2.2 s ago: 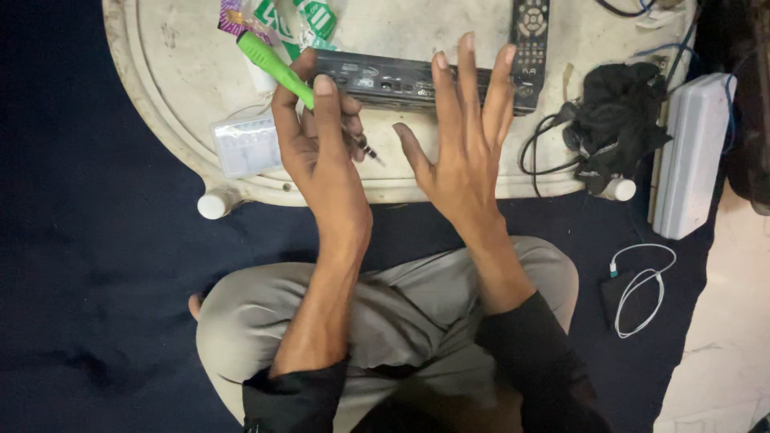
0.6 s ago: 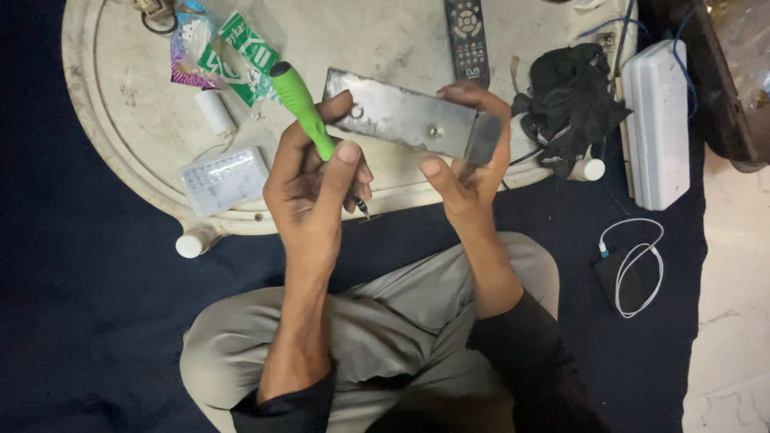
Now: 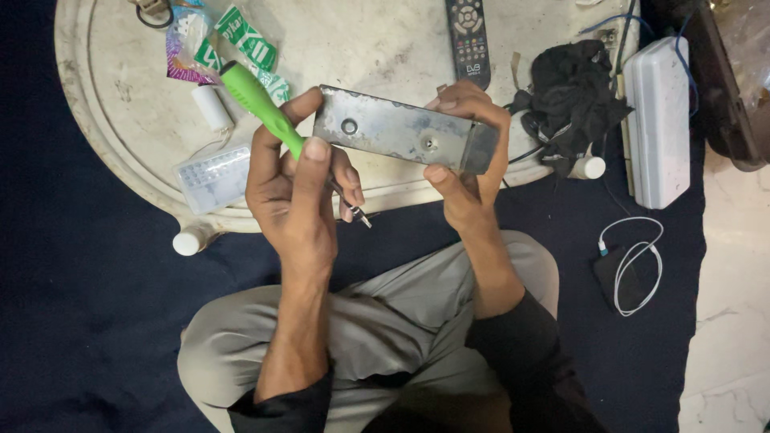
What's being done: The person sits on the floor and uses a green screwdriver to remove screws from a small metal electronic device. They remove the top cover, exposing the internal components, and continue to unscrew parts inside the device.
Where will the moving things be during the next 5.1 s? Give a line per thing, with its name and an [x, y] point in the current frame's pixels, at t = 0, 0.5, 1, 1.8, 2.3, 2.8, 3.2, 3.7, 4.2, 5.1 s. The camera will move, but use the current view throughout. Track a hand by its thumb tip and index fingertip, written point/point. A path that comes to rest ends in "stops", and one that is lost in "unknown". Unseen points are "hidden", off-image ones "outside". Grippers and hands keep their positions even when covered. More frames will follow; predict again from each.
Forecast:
green screwdriver: [290, 137] [287, 137] [296, 157] [265, 153] [269, 155] [277, 156] [281, 146] [264, 139] [272, 177] [286, 179]
dark metal set-top box: [404, 130] [403, 128] [404, 139] [380, 136] [379, 137] [385, 142] [389, 137] [384, 125] [385, 128] [378, 133]
left hand: [314, 142]/[311, 99] [319, 135]/[305, 111] [329, 151]/[313, 129] [292, 145]/[283, 117] [300, 147]/[287, 125] [307, 151]/[298, 140] [310, 136]/[304, 120] [291, 137]/[283, 98] [324, 168]/[289, 105] [342, 172]/[312, 120]
right hand: [427, 170]/[454, 110] [432, 163]/[454, 100] [434, 174]/[453, 121] [403, 170]/[436, 119] [386, 174]/[435, 123] [392, 177]/[439, 128] [390, 170]/[441, 119] [392, 160]/[441, 108] [398, 167]/[438, 119] [391, 175]/[430, 121]

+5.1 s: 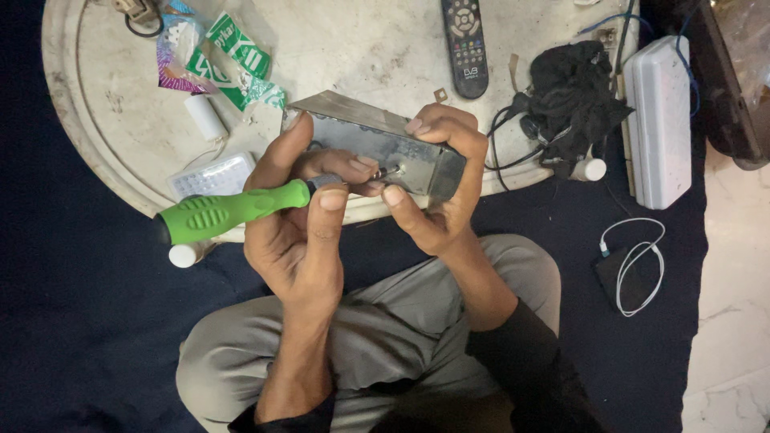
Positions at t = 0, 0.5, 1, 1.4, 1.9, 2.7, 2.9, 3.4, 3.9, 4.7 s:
green screwdriver: [282, 197] [229, 187] [262, 159] [266, 155] [283, 150] [286, 154] [289, 155] [280, 161] [295, 168] [261, 152]
dark metal set-top box: [375, 144] [384, 121] [402, 81] [407, 77] [411, 77] [391, 94] [392, 96] [395, 103] [400, 106] [418, 81]
left hand: [339, 188]/[306, 136] [260, 183]/[246, 132] [303, 158]/[289, 129] [301, 151]/[288, 117] [319, 144]/[314, 120] [327, 149]/[283, 101] [332, 149]/[289, 101] [323, 144]/[292, 112] [338, 152]/[304, 110] [290, 146]/[269, 99]
right hand: [389, 186]/[429, 131] [398, 162]/[462, 109] [407, 126]/[494, 69] [411, 125]/[475, 75] [417, 122]/[461, 87] [422, 143]/[478, 78] [419, 144]/[480, 79] [397, 153]/[484, 87] [422, 135]/[479, 91] [515, 102]/[542, 58]

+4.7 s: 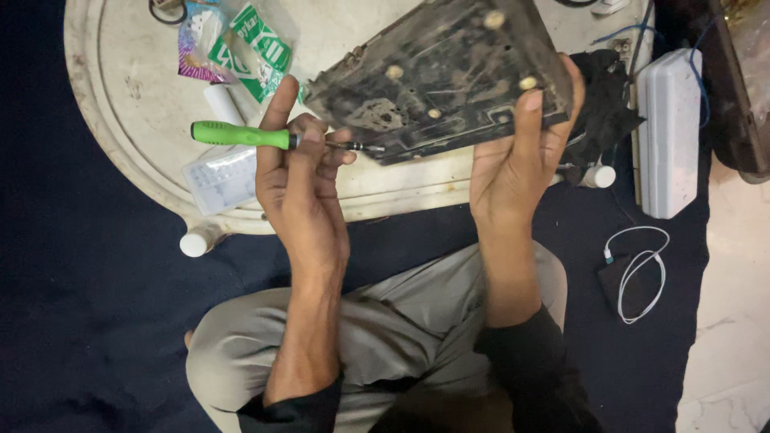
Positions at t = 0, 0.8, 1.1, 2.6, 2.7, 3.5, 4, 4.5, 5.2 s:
green screwdriver: [282, 140] [269, 141] [266, 140] [282, 138] [282, 136] [287, 147] [269, 146] [267, 147] [265, 157]
dark metal set-top box: [439, 78] [437, 82] [429, 89] [440, 94] [441, 91] [447, 87] [442, 93] [433, 104] [430, 103]
left hand: [312, 135]/[291, 88] [293, 135]/[290, 98] [286, 137]/[286, 95] [309, 134]/[300, 88] [311, 133]/[301, 87] [312, 135]/[311, 103] [293, 132]/[293, 103] [290, 129]/[286, 90] [285, 139]/[287, 116]
right hand: [535, 102]/[561, 62] [556, 94]/[525, 66] [553, 92]/[515, 68] [565, 99]/[522, 74] [565, 102]/[523, 75] [568, 97]/[529, 73] [566, 99]/[521, 75] [561, 99]/[507, 74] [472, 115]/[457, 90]

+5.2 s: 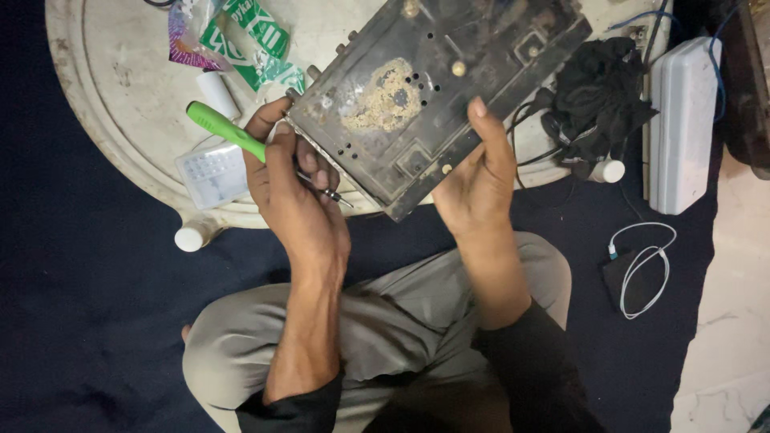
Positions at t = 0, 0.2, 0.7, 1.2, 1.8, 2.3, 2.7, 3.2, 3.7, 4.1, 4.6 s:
green screwdriver: [260, 150] [264, 155] [274, 159] [241, 157] [198, 171] [178, 156] [202, 143] [200, 147] [232, 141] [195, 140] [182, 142]
dark metal set-top box: [436, 94] [442, 94] [456, 97] [459, 98] [450, 106] [423, 114] [419, 117] [417, 116] [404, 121] [383, 146] [383, 127]
left hand: [282, 131]/[283, 106] [285, 134]/[286, 111] [294, 142]/[296, 118] [244, 143]/[267, 121] [191, 158]/[225, 124] [158, 146]/[205, 125] [186, 131]/[235, 126] [180, 142]/[226, 139] [242, 126]/[281, 133] [187, 130]/[238, 112] [195, 133]/[210, 101]
right hand: [480, 107]/[465, 79] [480, 108]/[457, 84] [500, 106]/[472, 91] [500, 109]/[475, 91] [512, 97]/[471, 82] [486, 104]/[462, 93] [471, 113]/[446, 102] [458, 107]/[447, 89] [444, 102]/[426, 100] [426, 127]/[410, 123] [437, 176]/[431, 126]

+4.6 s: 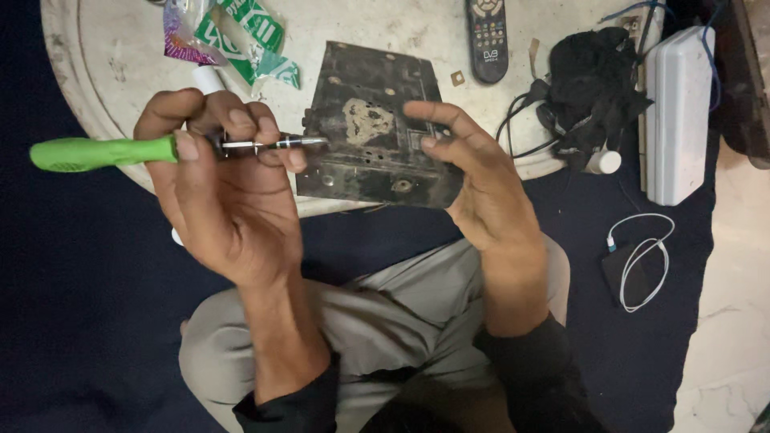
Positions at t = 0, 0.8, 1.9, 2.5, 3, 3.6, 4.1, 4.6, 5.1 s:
green screwdriver: [174, 149] [240, 169] [265, 170] [272, 177] [279, 174] [270, 175] [303, 186] [192, 149] [261, 122]
dark metal set-top box: [375, 130] [388, 124] [374, 122] [381, 135] [383, 132] [388, 141] [399, 132] [408, 130] [407, 68]
left hand: [186, 141]/[202, 108] [310, 156]/[271, 119] [337, 154]/[300, 123] [346, 161]/[306, 130] [352, 162]/[313, 121] [345, 161]/[305, 127] [362, 165]/[323, 124] [229, 131]/[223, 90] [326, 119]/[278, 90]
right hand: [431, 178]/[424, 127] [420, 186]/[430, 124] [417, 178]/[451, 118] [419, 189]/[455, 129] [422, 193]/[456, 128] [426, 191]/[457, 132] [439, 179]/[473, 115] [441, 167]/[475, 106] [411, 148]/[443, 134]

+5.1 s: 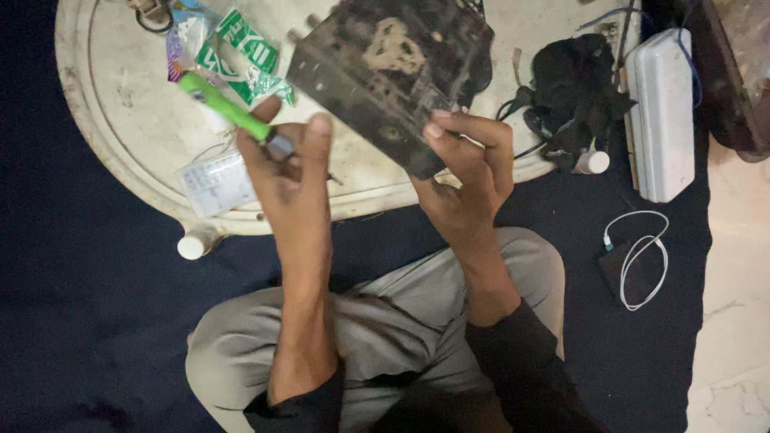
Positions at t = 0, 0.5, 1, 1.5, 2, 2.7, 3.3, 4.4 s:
green screwdriver: [259, 130] [297, 140] [263, 136] [273, 135] [266, 137] [276, 157] [271, 144] [269, 133]
dark metal set-top box: [391, 75] [378, 85] [341, 104] [360, 104] [375, 103] [400, 112] [384, 116] [391, 117]
left hand: [318, 124]/[274, 101] [363, 134]/[331, 108] [330, 130]/[288, 111] [325, 127]/[302, 121] [317, 158]/[297, 139] [312, 173]/[278, 129] [309, 166]/[268, 131] [306, 173]/[279, 140]
right hand: [400, 151]/[427, 132] [388, 170]/[393, 163] [426, 117]/[460, 80] [422, 131]/[456, 124] [475, 100]/[464, 100] [474, 97]/[472, 80] [386, 133]/[401, 94] [317, 173]/[330, 134]

